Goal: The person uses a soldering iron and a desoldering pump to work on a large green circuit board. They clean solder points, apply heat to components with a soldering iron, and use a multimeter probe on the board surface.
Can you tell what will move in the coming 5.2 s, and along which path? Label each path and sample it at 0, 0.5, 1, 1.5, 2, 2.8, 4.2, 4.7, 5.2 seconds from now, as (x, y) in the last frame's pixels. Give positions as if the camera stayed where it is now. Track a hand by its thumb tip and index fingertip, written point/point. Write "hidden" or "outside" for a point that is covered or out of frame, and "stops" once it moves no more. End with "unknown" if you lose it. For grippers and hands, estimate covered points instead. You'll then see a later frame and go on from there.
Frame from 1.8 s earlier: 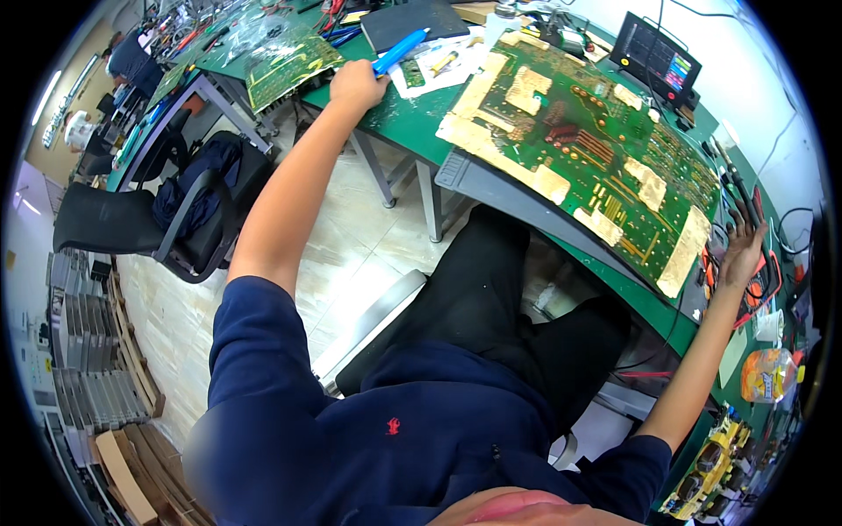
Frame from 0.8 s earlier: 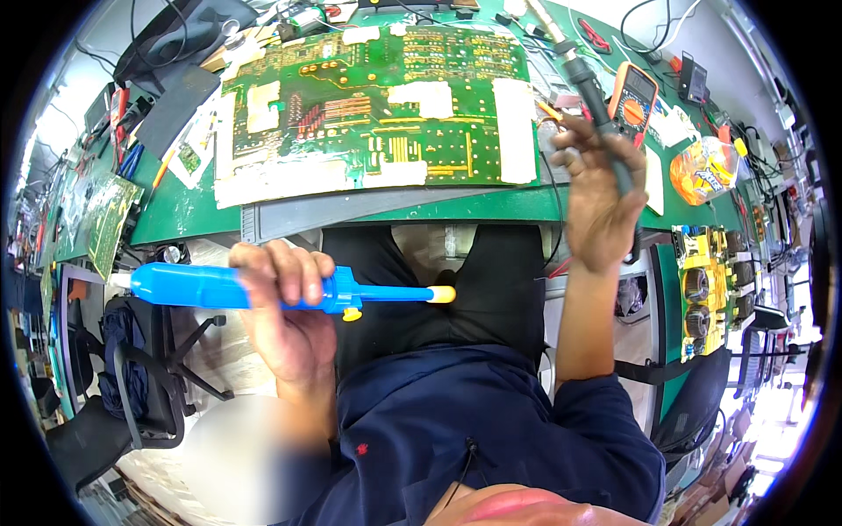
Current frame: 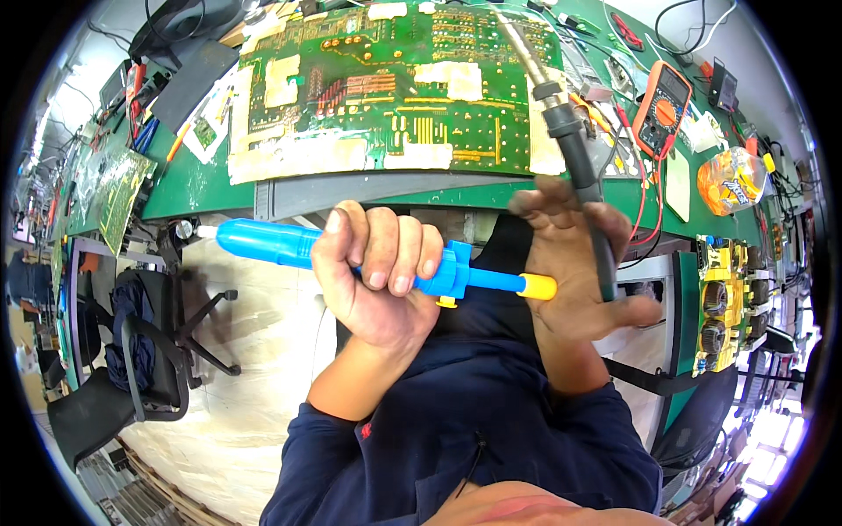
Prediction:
blue desoldering pump with yellow plunger: (368, 255) (382, 238) (377, 239) (353, 217) (309, 241) (318, 316) (362, 334) (436, 284) (464, 288)
black soldering iron: (568, 138) (480, 175) (492, 147) (572, 193) (597, 176) (456, 184) (593, 172) (633, 141) (469, 178)
left hand: (319, 209)/(347, 259) (351, 197)/(370, 244) (360, 187)/(378, 233) (323, 154)/(337, 197) (258, 214)/(296, 161) (300, 230)/(329, 282) (488, 316)/(462, 333) (497, 256)/(477, 282) (509, 275)/(487, 273)
right hand: (662, 328)/(601, 202) (643, 351)/(518, 245) (654, 349)/(526, 222) (639, 440)/(597, 334) (656, 318)/(616, 237) (603, 428)/(519, 301) (631, 265)/(608, 216) (658, 228)/(648, 195) (474, 344)/(483, 272)

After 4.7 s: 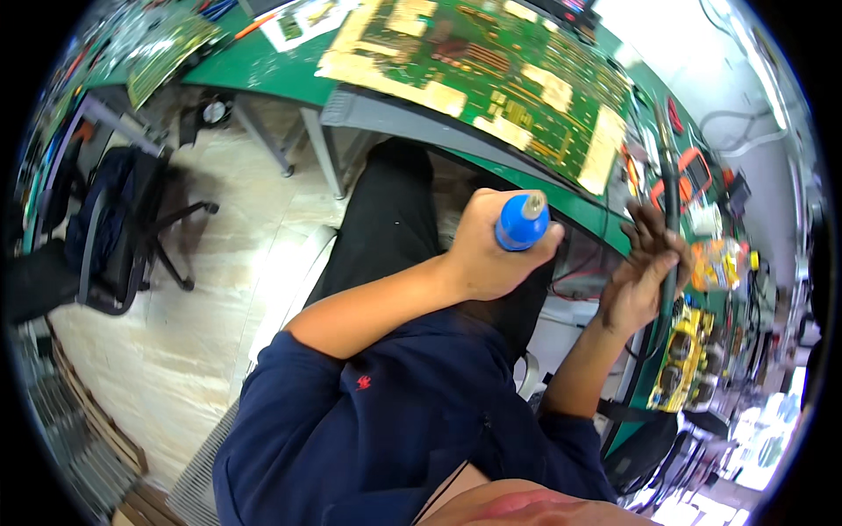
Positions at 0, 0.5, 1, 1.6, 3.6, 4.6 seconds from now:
blue desoldering pump with yellow plunger: (518, 226) (516, 247) (510, 249) (496, 257) (388, 203) (400, 244)
black soldering iron: (671, 191) (597, 153) (603, 144) (702, 96) hidden hidden
left hand: (557, 229)/(533, 245) (546, 255)/(531, 246) (538, 252)/(524, 248) (519, 258)/(501, 258) (379, 173)/(409, 209) (371, 146)/(360, 173)
right hand: (671, 255)/(668, 232) (557, 274)/(576, 222) (567, 258)/(576, 227) (740, 117)/(712, 98) unknown

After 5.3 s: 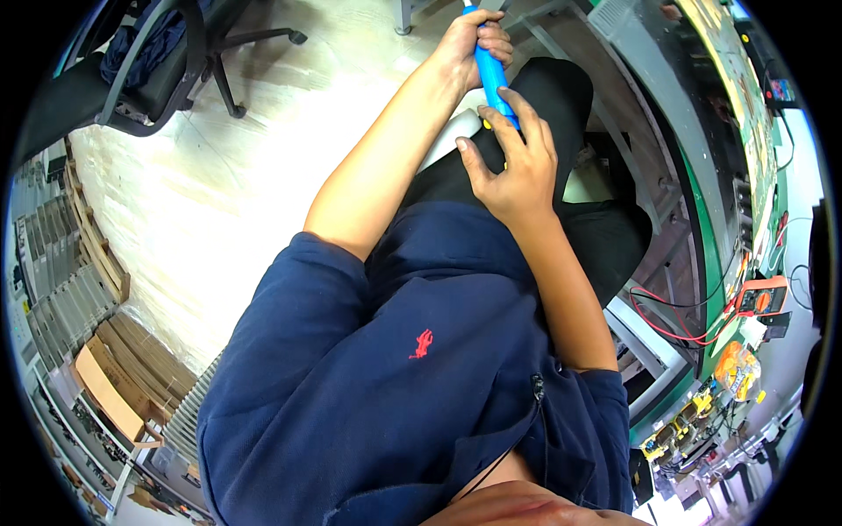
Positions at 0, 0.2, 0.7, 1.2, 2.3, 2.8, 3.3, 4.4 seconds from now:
blue desoldering pump with yellow plunger: (493, 79) (495, 79) (493, 83) (494, 85) (511, 78) (516, 84) (523, 74) (500, 84)
left hand: (500, 12)/(479, 26) (497, 9)/(473, 25) (504, 13)/(477, 26) (501, 14)/(472, 26) (491, 6)/(487, 25) (510, 19)/(502, 33) outside/(481, 15) (475, 11)/(456, 30)
right hand: (462, 138)/(485, 113) (461, 123)/(486, 96) (471, 120)/(484, 105) (470, 112)/(484, 106) (512, 123)/(540, 116) (502, 128)/(534, 135) (587, 181)/(592, 174) (560, 93)/(527, 83)

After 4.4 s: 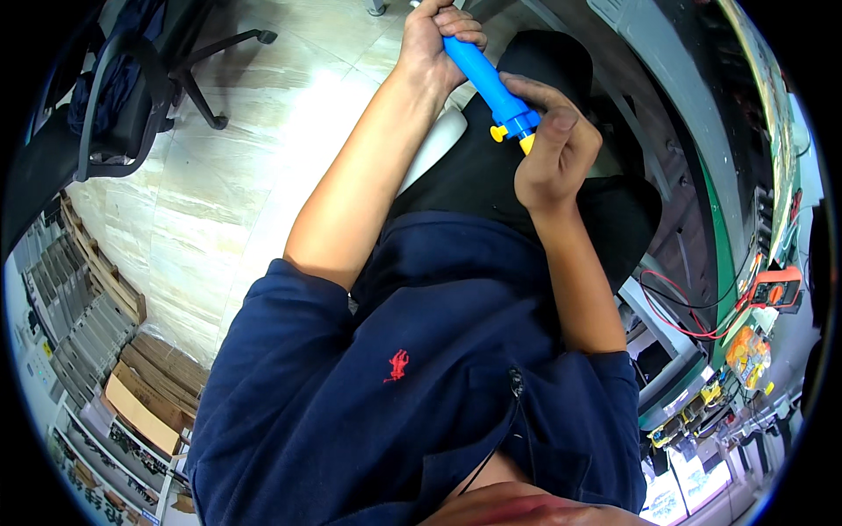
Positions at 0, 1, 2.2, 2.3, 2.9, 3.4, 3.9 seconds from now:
blue desoldering pump with yellow plunger: (484, 79) (508, 122) hidden hidden outside stops
left hand: outside/(426, 19) outside/(473, 34) unknown
right hand: (554, 108)/(514, 83) (543, 213)/(571, 173) (752, 320)/(754, 303) (754, 317)/(754, 301) (789, 293)/(785, 275) unknown

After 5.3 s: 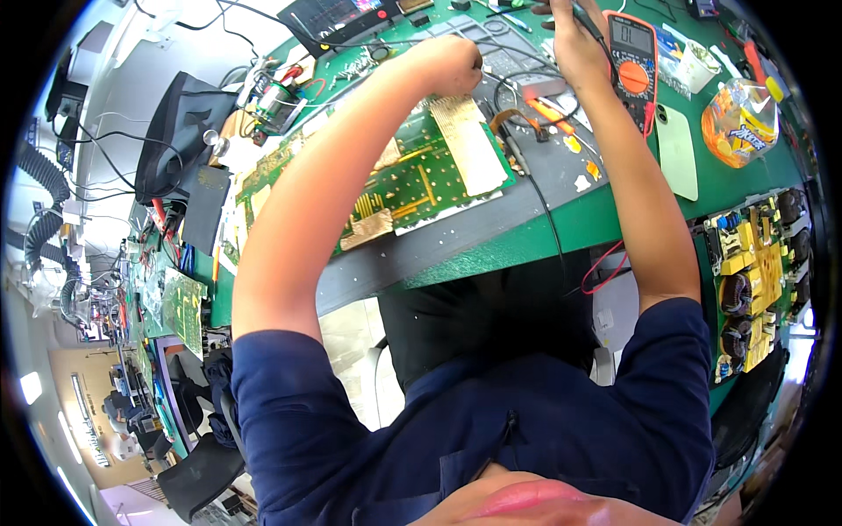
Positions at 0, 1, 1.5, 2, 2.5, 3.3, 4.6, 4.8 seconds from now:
black soldering iron: (583, 17) (591, 17) (576, 17) (565, 13) (525, 27) (517, 38) (525, 36) (531, 34)
silver solder wire: (500, 78) (402, 59) (397, 66) (397, 79) (403, 76) (414, 85) stops
left hand: (472, 73)/(470, 70) (377, 81)/(371, 78) (384, 94)/(380, 90) (357, 108)/(347, 98) (364, 106)/(372, 81) (376, 106)/(384, 89) (380, 105)/(391, 87) (381, 105)/(392, 86)
right hand: outside outside outside outside (541, 5)/(539, 15) (536, 9)/(537, 28) (541, 11)/(535, 22) (545, 10)/(541, 21)

